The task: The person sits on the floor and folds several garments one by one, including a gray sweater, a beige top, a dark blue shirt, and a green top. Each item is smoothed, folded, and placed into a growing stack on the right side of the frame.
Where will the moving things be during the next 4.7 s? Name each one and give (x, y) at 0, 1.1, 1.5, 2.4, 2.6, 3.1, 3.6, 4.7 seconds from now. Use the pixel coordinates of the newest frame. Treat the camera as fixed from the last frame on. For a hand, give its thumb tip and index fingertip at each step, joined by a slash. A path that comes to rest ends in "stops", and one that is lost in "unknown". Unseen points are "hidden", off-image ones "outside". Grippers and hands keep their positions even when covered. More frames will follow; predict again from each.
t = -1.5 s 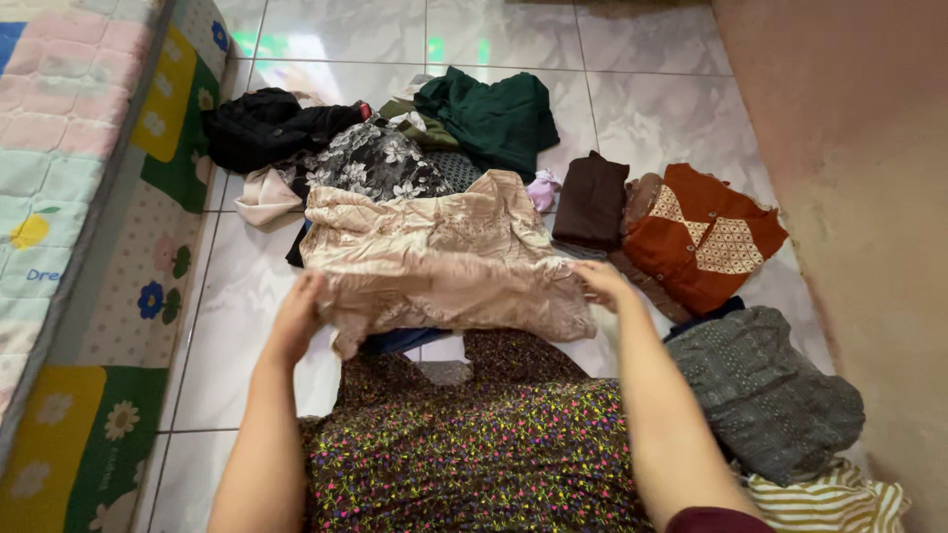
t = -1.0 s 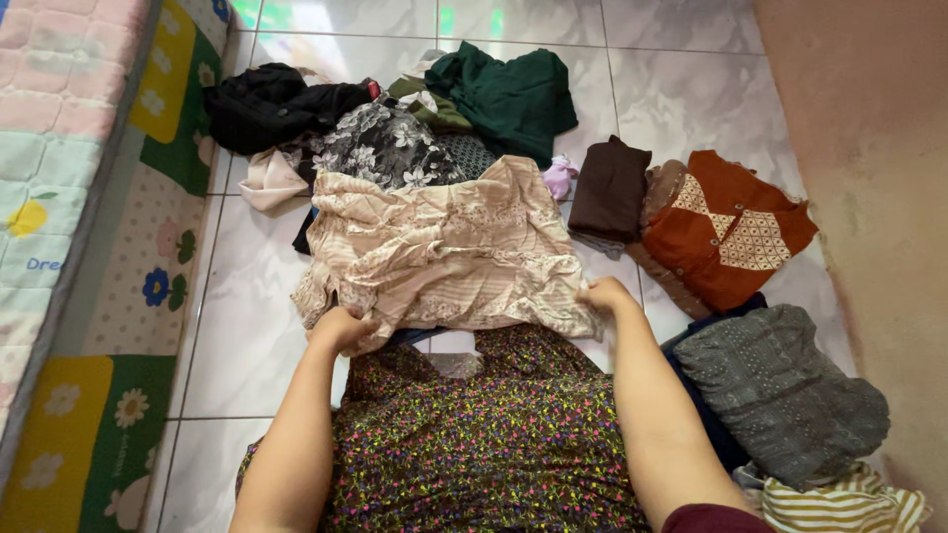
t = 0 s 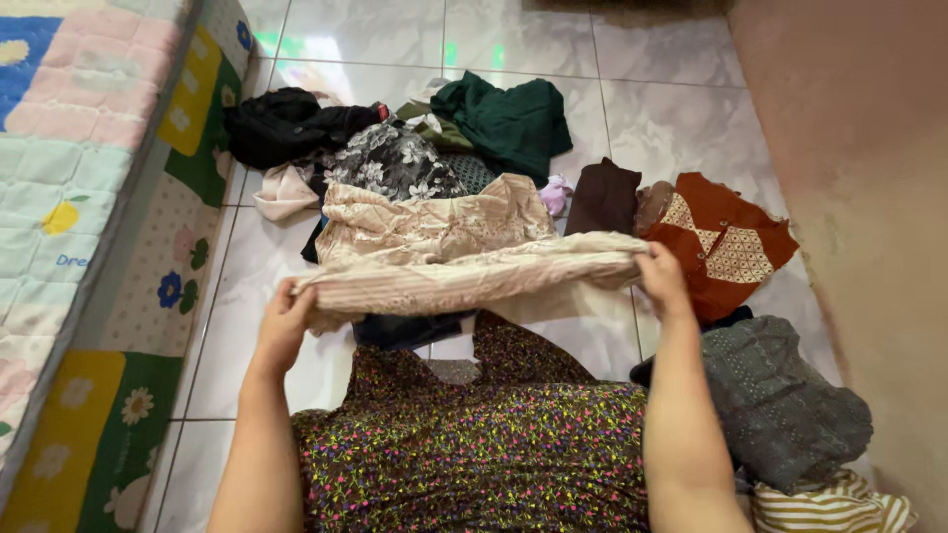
beige striped lace blouse: (452, 259) (491, 10) (465, 97) (471, 202) (472, 207) (488, 263) (480, 275) (473, 271)
left hand: (314, 290)/(316, 284) outside (152, 37)/outside (314, 224)/(312, 207) (318, 228)/(306, 222) (340, 363)/(341, 354) (360, 352)/(352, 337) (398, 374)/(391, 370)
right hand: (637, 254)/(631, 248) outside (775, 144)/(781, 130) (670, 241)/(675, 221) (666, 261)/(674, 239) (628, 343)/(623, 326) (608, 320)/(612, 305) (550, 301)/(545, 299)

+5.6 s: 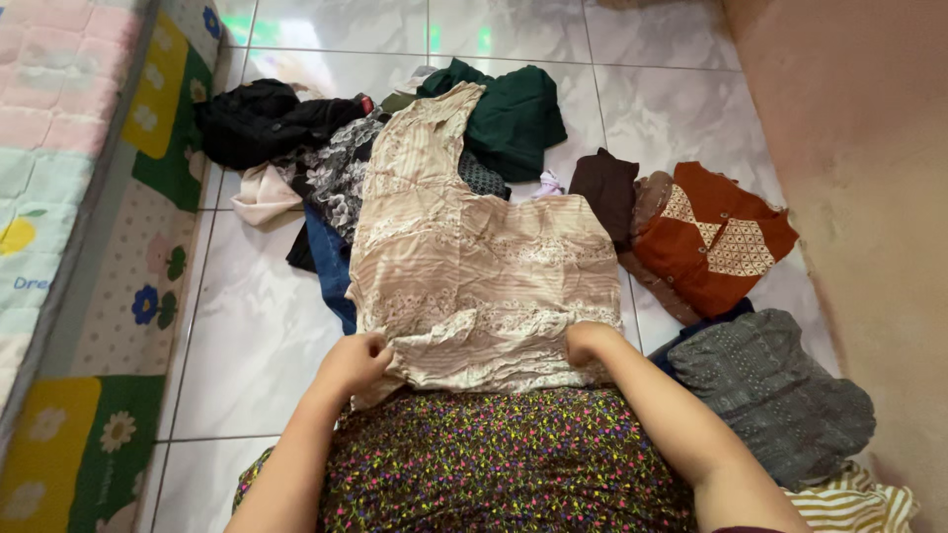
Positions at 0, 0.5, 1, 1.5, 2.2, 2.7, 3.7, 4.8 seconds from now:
beige striped lace blouse: (474, 274) (474, 265) (470, 265) (478, 259) (474, 306) (481, 317) (475, 328) (474, 326)
left hand: (392, 352)/(384, 355) (390, 325)/(386, 320) (361, 198)/(346, 200) (346, 175)/(346, 178) (337, 315)/(346, 308) (394, 249)/(367, 225) (408, 374)/(414, 371) (421, 301)/(428, 319)
right hand: (576, 360)/(579, 358) (570, 244)/(570, 239) (555, 209)/(560, 191) (622, 203)/(626, 198) (633, 311)/(624, 306) (601, 291)/(598, 282) (456, 396)/(448, 385) (438, 450)/(424, 446)

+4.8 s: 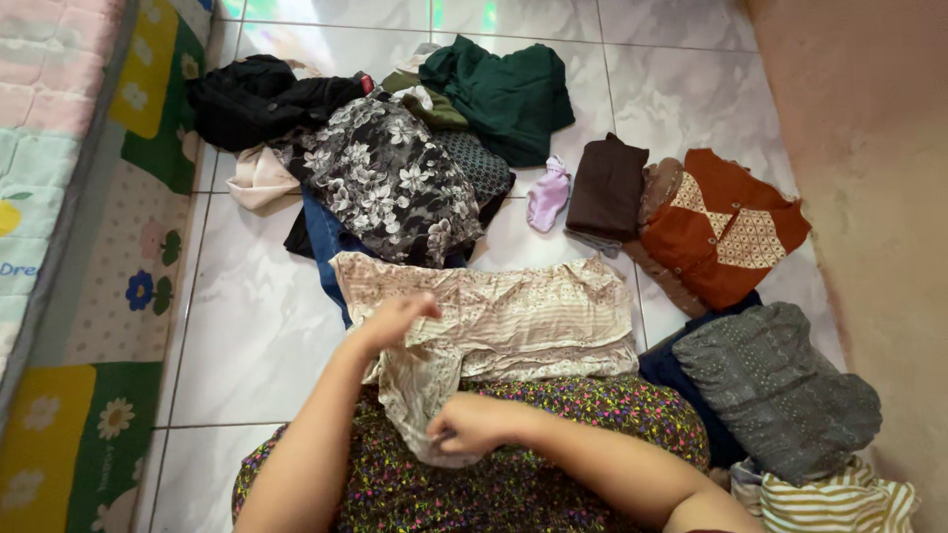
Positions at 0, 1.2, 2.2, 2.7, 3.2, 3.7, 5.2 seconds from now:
beige striped lace blouse: (481, 326) (486, 323) (466, 319) (462, 317) (453, 316) (460, 316) (549, 304)
left hand: (427, 299)/(434, 316) (421, 300)/(418, 288) (486, 294)/(506, 302) (501, 310)/(504, 301) (484, 305)/(470, 287) (467, 297)/(468, 289) (511, 317)/(515, 321)
right hand: (444, 450)/(430, 446) (581, 306)/(612, 312) (574, 278)/(569, 269) (561, 301)/(562, 293) (501, 341)/(495, 343) (533, 287)/(540, 259) (602, 273)/(616, 253)

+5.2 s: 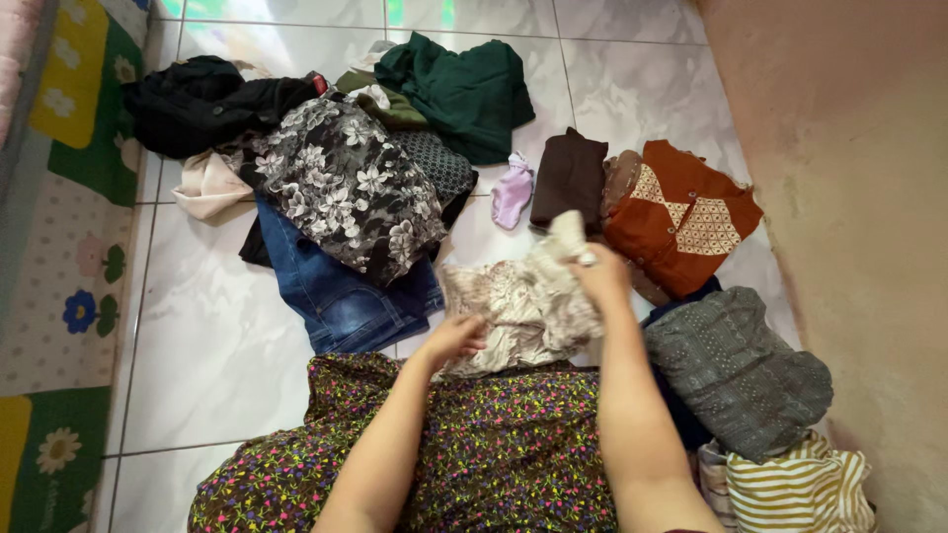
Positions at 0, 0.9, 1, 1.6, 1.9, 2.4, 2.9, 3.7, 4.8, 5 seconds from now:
beige striped lace blouse: (518, 303) (488, 314) (488, 316) (457, 293) (485, 319) (588, 448) (732, 439) (723, 351) (696, 349) (696, 349)
black and white floral garment: (348, 182) (348, 182) (348, 182) (348, 182) (348, 182) (348, 182) (348, 182) (348, 182) (348, 182) (320, 169)
left hand: (481, 318)/(485, 321) (461, 302)/(450, 290) (449, 308)/(426, 297) (438, 277)/(456, 270) (485, 327)/(469, 287) (568, 446)/(576, 402) (472, 401)/(482, 399) (434, 349)/(442, 348) (317, 282)/(314, 278) (307, 272)/(309, 274)
right hand: (570, 271)/(583, 250) (514, 294)/(511, 300) (511, 296)/(510, 298) (443, 364)/(441, 316) (465, 341)/(471, 289) (634, 478)/(612, 439) (758, 471)/(729, 445) (758, 367)/(781, 350) (357, 283)/(345, 216) (348, 239)/(340, 206)

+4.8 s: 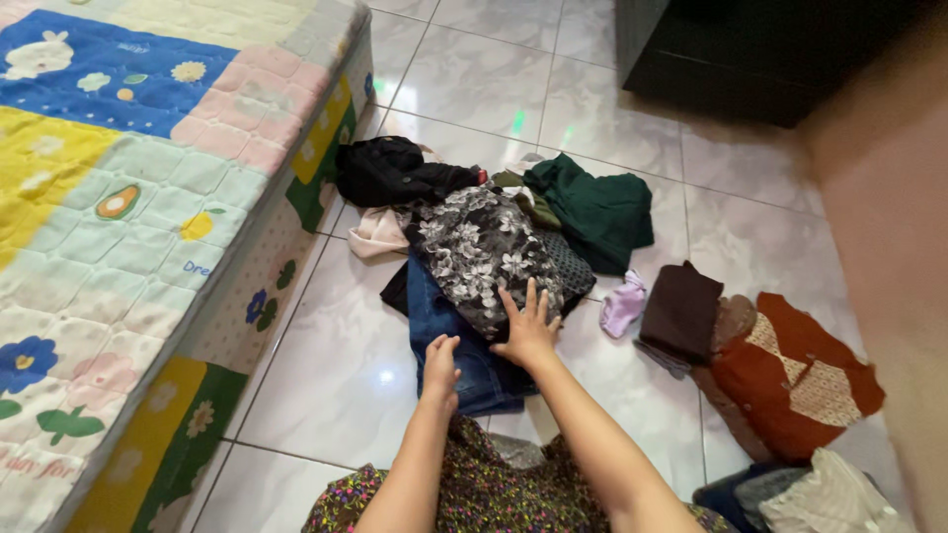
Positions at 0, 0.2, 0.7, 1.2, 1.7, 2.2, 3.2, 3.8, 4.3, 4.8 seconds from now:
navy blue garment: hidden hidden (406, 343) (376, 331) (378, 308) (532, 385) (569, 370) (524, 376) (515, 372) (541, 360)
black and white floral garment: (481, 255) (480, 246) (432, 286) (419, 301) stops
dark geometric patterned garment: (567, 266) (567, 266) (567, 266) (529, 250) (501, 293) (639, 442) stops
olive green garment: (524, 197) (524, 197) (524, 197) (524, 197) (506, 214) (517, 258) stops
left hand: (454, 339)/(446, 335) (455, 330)/(447, 330) (405, 319)/(399, 316) (394, 321)/(365, 322) (415, 321)/(384, 315) (518, 369)/(522, 340) (485, 345)/(468, 316) (491, 349)/(506, 334) (474, 329)/(465, 312) (560, 420)/(576, 368)
right hand: (496, 352)/(503, 291) (501, 312)/(503, 283) (518, 326)/(514, 314) (547, 274)/(552, 264) (498, 384)/(487, 356) (567, 426)/(567, 401) (658, 365)/(653, 361) (548, 409)/(549, 401) (575, 377)/(572, 370) (594, 369)/(582, 363)

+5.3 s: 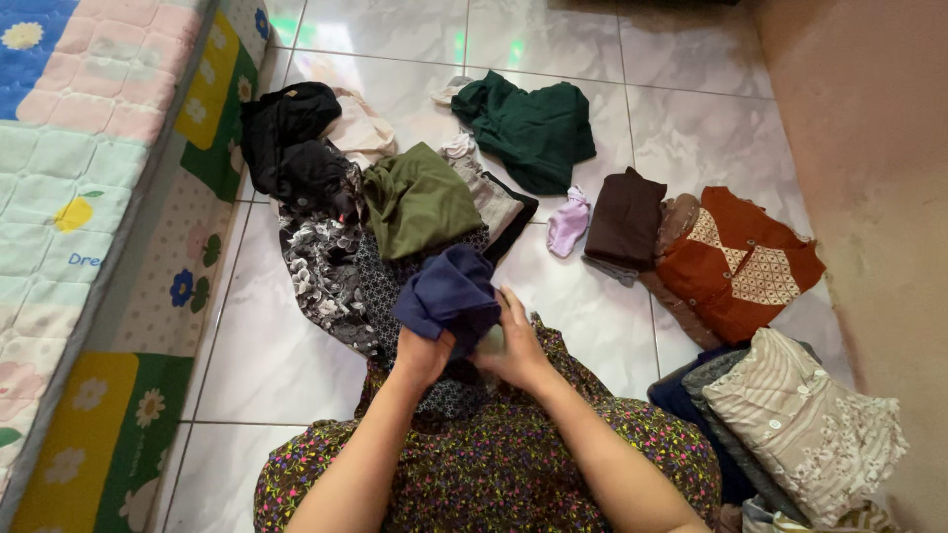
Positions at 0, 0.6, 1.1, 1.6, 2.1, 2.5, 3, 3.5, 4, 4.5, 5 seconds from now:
navy blue garment: (449, 296) (481, 345) (462, 321) (487, 303) (527, 281) (538, 294) (539, 240) (516, 360) (521, 327) (514, 318) (507, 309)
left hand: (435, 301)/(445, 281) (402, 331)/(405, 307) (418, 298)/(428, 298) (362, 279)/(372, 284) (387, 278)/(367, 232) (396, 286)/(407, 263) (386, 278)/(384, 276) (419, 358)/(410, 353) (501, 360)/(502, 312) (502, 357)/(503, 328) (517, 342)/(515, 313)
right hand: (479, 355)/(497, 288) (555, 332)/(539, 327) (522, 309)/(514, 301) (644, 266)/(634, 266) (713, 282)/(727, 257) (687, 284)/(693, 263) (708, 265)/(708, 261) (628, 331)/(627, 332) (565, 317)/(574, 289) (526, 369)/(536, 312) (549, 320)/(558, 301)

